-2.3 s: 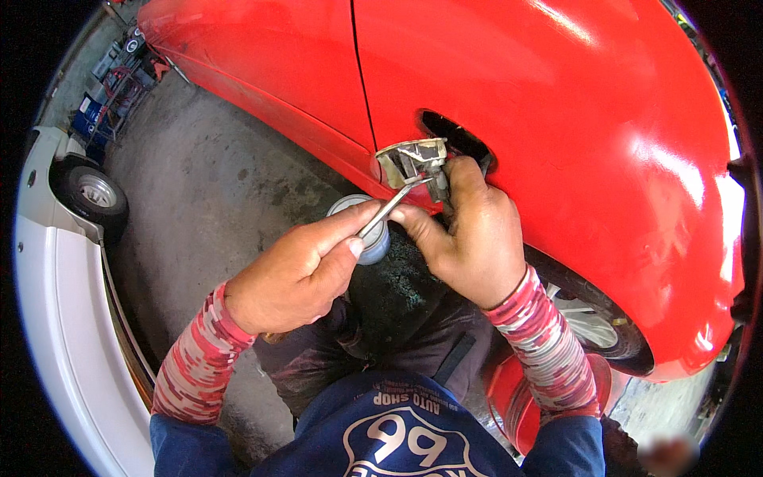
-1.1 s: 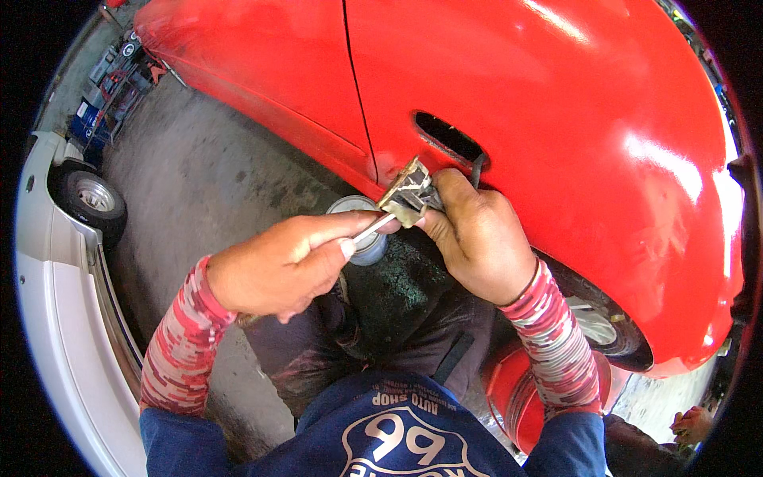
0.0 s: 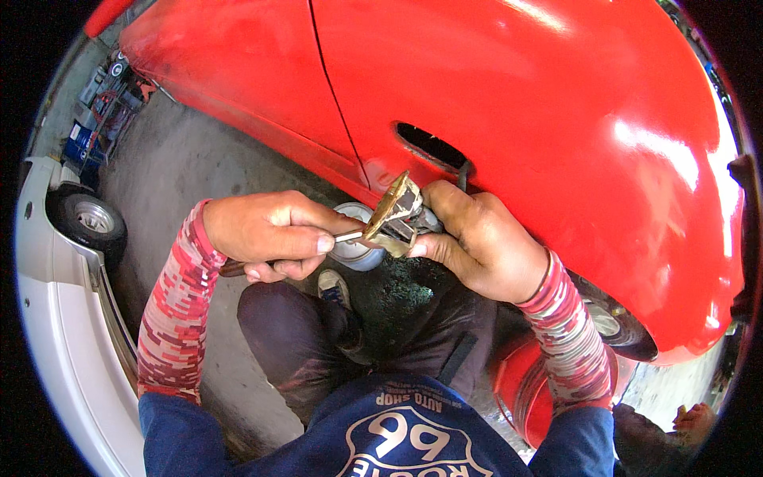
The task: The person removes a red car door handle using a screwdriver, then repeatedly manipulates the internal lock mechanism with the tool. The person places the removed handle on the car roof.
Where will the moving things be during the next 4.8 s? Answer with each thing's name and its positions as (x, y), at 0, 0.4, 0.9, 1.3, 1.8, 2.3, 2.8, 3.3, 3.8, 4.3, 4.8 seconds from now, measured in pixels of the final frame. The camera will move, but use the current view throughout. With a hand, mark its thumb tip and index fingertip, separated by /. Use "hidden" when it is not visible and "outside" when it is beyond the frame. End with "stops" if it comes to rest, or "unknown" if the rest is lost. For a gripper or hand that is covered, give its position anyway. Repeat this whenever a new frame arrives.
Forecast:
oval side marker light housing: (393, 215) (404, 209) (417, 169) (404, 160) (394, 158) (389, 182) (389, 203) (399, 207) (411, 239) (414, 213) (421, 202)
forked pry tool with brown handle: (331, 240) (341, 248) (369, 262) (380, 278) (375, 279) (359, 271) (344, 253) (345, 237) (371, 238) (379, 230) (360, 232)
gray wired bulb connector: (428, 221) (433, 218) hidden hidden hidden hidden (419, 205) (426, 212) hidden hidden hidden
left hand: (332, 247)/(366, 244) (340, 256)/(374, 248) (362, 282)/(388, 245) (382, 283)/(394, 229) (377, 282)/(392, 231) (359, 276)/(384, 229) (337, 265)/(378, 221) (332, 246)/(377, 216) (326, 243)/(366, 223) (319, 242)/(365, 212) (355, 250)/(391, 225)
right hand: (411, 245)/(423, 216) (413, 245)/(402, 213) (436, 203)/(400, 196) (420, 198)/(400, 187) (412, 190)/(400, 180) (411, 207)/(409, 195) (416, 226)/(402, 208) (420, 234)/(401, 213) (433, 243)/(405, 227) (429, 224)/(398, 215) (433, 216)/(399, 219)

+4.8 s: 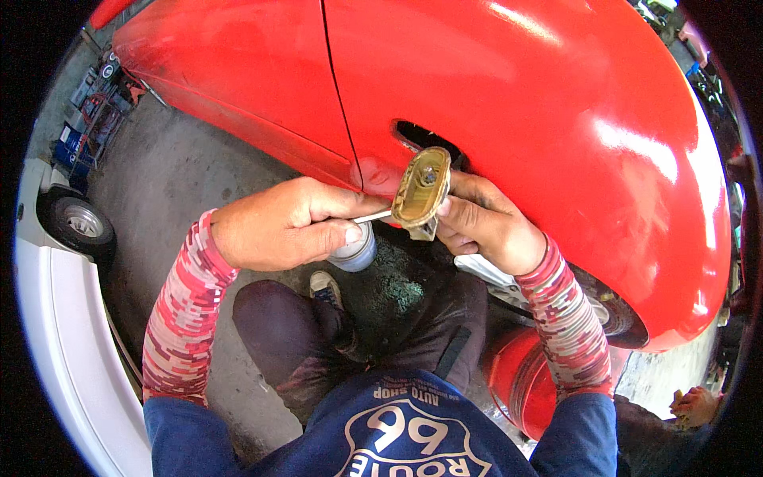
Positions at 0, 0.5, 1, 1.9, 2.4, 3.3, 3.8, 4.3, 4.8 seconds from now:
oval side marker light housing: (421, 191) (427, 196) (417, 208) (394, 240) (402, 255) (384, 247) (434, 262) (436, 268) (368, 275)
forked pry tool with brown handle: (364, 219) (376, 213) (374, 207) (370, 196) (377, 215) (378, 289) (432, 306) (384, 278) (338, 249)
gray wired bulb connector: hidden hidden hidden (425, 220) (424, 225) (427, 251) (467, 272) (504, 292) (478, 243)
left hand: (361, 235)/(391, 215) (349, 223)/(374, 208) (364, 240)/(355, 228) (395, 207)/(407, 204) (398, 229)/(408, 218) (412, 272)/(403, 232) (455, 282)/(441, 256) (422, 242)/(420, 229) (375, 248)/(392, 250)
right hand: (433, 202)/(400, 208) (440, 217)/(405, 219) (437, 223)/(433, 242) (418, 258)/(419, 204) (429, 252)/(421, 217) (412, 277)/(414, 255) (447, 292)/(459, 265) (483, 308)/(494, 285) (482, 279)/(479, 239)

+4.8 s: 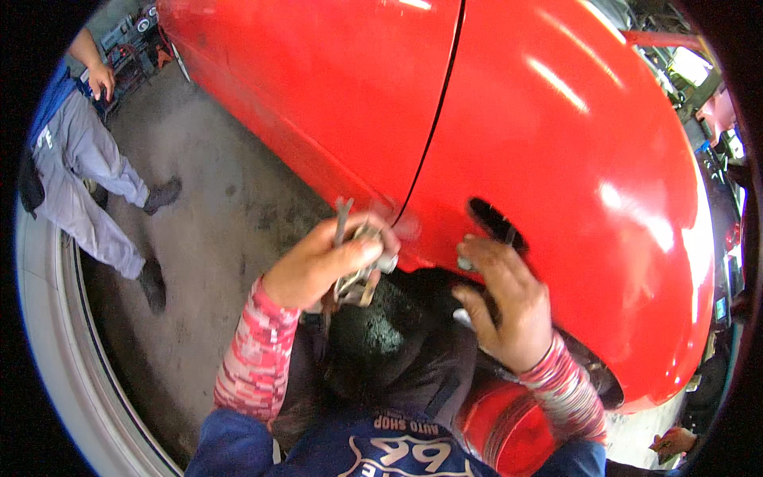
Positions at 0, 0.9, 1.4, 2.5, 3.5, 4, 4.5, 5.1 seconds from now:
oval side marker light housing: (361, 268) (273, 193) (299, 181) (293, 133) (168, 3) outside hidden hidden
forked pry tool with brown handle: (339, 238) (251, 205) (272, 163) (223, 93) outside hidden hidden hidden
clear oval light lens: hidden (317, 230) hidden (297, 106) outside hidden hidden hidden
gray wired bulb connector: (466, 261) (466, 166) (466, 166) hidden hidden hidden hidden hidden
left hand: (373, 243)/(387, 250) (255, 164)/(281, 169) (291, 142)/(295, 153) (249, 81)/(239, 95) unknown
right hand: (465, 291)/(468, 252) (559, 328)/(552, 299) (348, 248)/(344, 235) (246, 87)/(258, 80) unknown

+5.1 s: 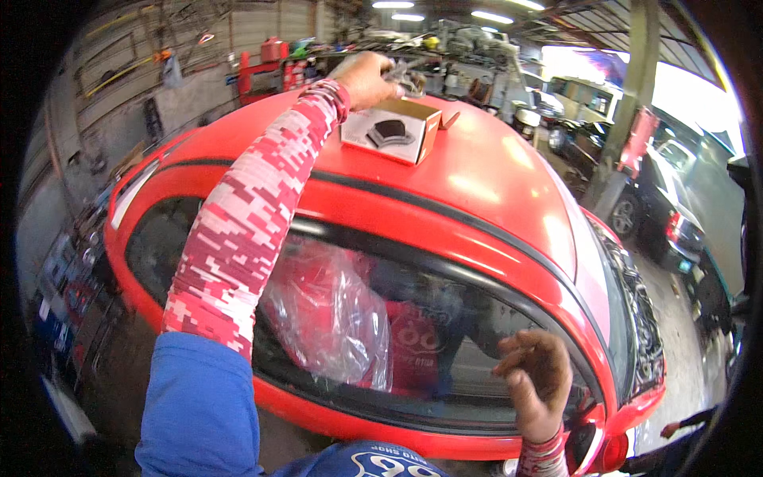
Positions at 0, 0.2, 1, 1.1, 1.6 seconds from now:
oval side marker light housing: (405, 81) (420, 110) (437, 124) (439, 125) hidden
forked pry tool with brown handle: (391, 74) (413, 89) (371, 85) (374, 85) (325, 66)
Brembo brake pad box: (391, 131) (391, 131) (411, 134) (412, 131) (405, 130)
left hand: (402, 94)/(393, 84) (410, 112)/(409, 101) (376, 98)/(362, 113) (377, 99)/(364, 113) (343, 57)/(345, 77)
right hand: (508, 372)/(521, 335) (496, 283)/(508, 255) (464, 112)/(456, 125) (464, 109)/(461, 115) (462, 118)/(458, 106)

